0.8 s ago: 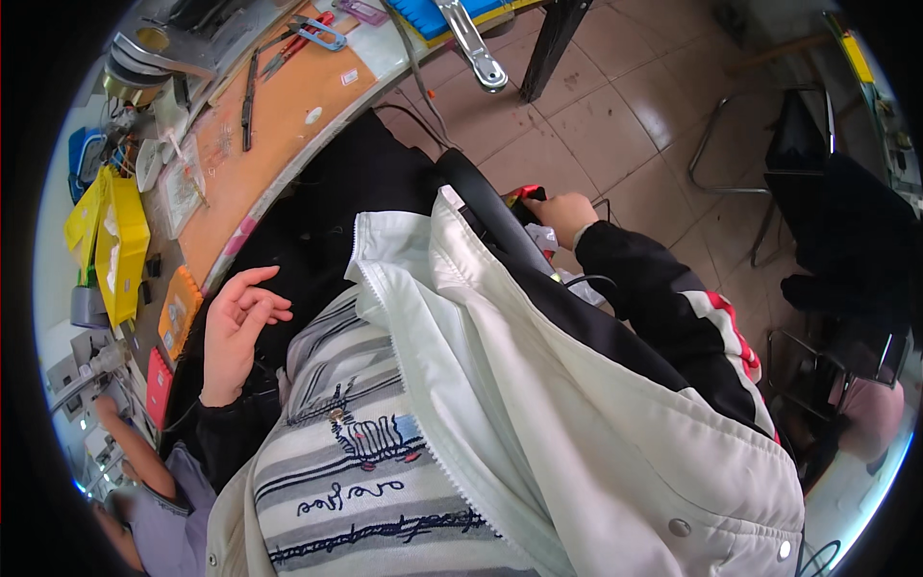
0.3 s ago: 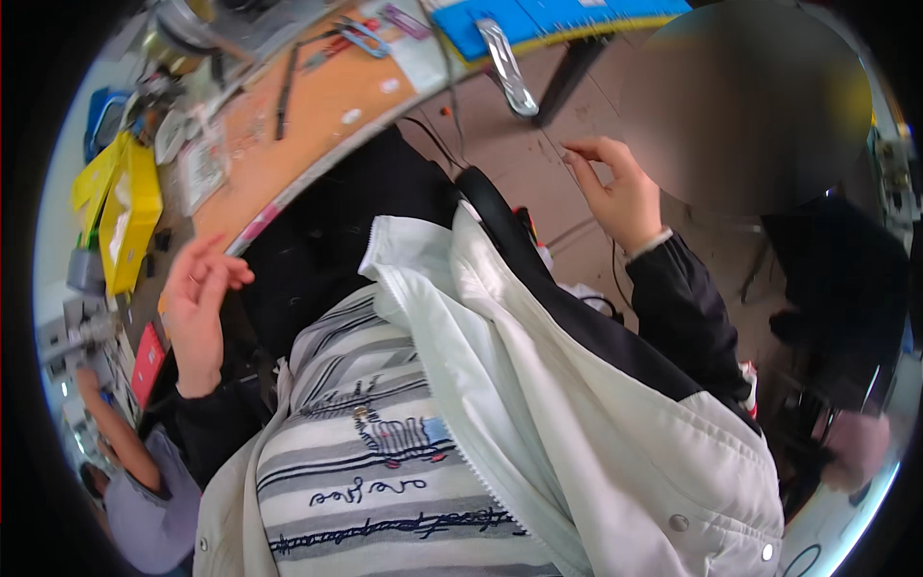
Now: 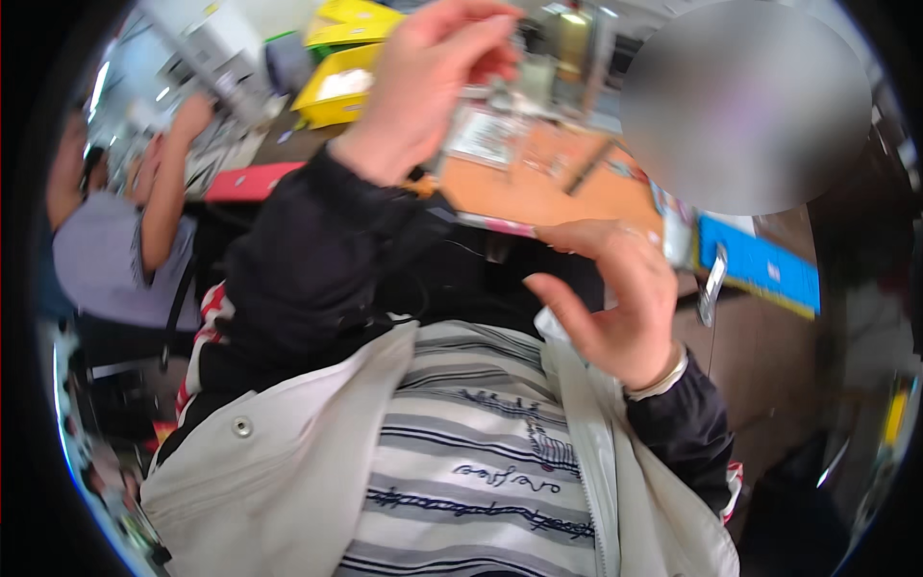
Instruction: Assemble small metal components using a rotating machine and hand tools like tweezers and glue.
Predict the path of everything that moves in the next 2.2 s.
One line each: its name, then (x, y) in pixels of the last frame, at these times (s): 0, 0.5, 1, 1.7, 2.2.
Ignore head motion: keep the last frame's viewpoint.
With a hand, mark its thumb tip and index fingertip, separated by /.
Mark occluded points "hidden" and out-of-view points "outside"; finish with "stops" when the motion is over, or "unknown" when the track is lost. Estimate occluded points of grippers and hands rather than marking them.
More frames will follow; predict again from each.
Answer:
black wrist camera with strap: hidden (432, 199) (451, 209) (277, 261) (283, 280)
left hand: (492, 23)/(508, 20) (496, 26)/(502, 24) (380, 280)/(410, 237) (248, 226)/(286, 217) (259, 263)/(310, 246)
right hand: (539, 279)/(554, 237) (377, 228)/(416, 169) (403, 237)/(438, 177) (421, 214)/(422, 79) unknown

